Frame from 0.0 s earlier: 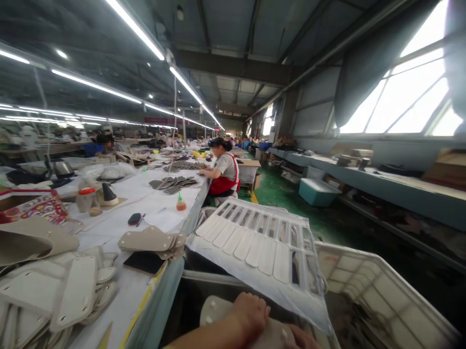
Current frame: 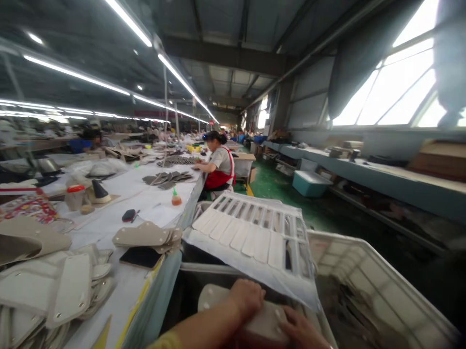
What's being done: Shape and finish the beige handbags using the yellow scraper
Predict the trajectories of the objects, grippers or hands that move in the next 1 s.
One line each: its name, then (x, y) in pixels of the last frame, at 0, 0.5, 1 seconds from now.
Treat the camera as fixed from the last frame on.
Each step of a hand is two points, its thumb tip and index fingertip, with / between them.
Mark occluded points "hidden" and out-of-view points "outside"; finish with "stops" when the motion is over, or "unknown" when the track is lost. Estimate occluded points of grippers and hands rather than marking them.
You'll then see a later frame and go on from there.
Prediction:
beige handbag body: (264, 324) (239, 308) (237, 306)
left hand: (263, 288)/(259, 294) (227, 331)/(234, 290) (232, 323)/(233, 288)
right hand: (276, 317)/(265, 308) (252, 339)/(253, 294) (243, 311)/(249, 296)

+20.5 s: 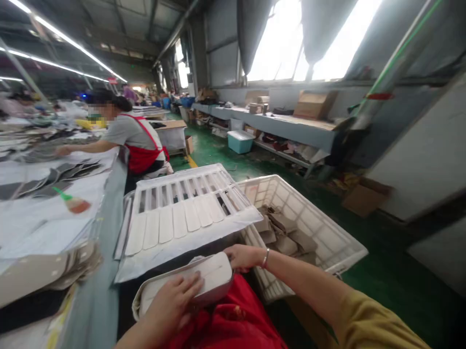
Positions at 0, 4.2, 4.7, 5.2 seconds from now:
beige handbag body: (208, 296) hidden (189, 293) (189, 296)

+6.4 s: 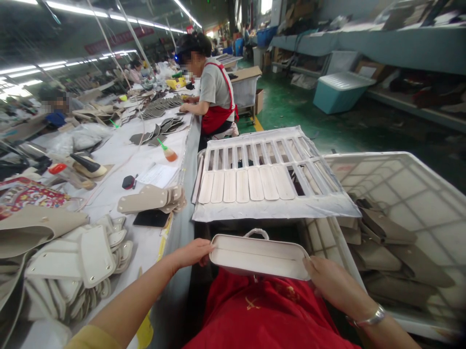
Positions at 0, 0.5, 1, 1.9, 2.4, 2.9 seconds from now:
beige handbag body: (258, 272) (259, 271) (258, 270) (233, 268) (231, 268) (254, 270)
beige oval-topped bag insert with flap: (259, 256) (259, 256) (259, 255) (244, 254) (243, 255) (255, 255)
left hand: (216, 243)/(210, 256) (217, 244)/(211, 255) (219, 246)/(212, 252) (285, 276)/(299, 269) (286, 279)/(296, 269) (219, 232)/(220, 230)
right hand: (305, 261)/(310, 279) (307, 260)/(309, 276) (304, 255)/(309, 276) (309, 265)/(308, 277) (303, 257)/(308, 268) (296, 258)/(307, 269)

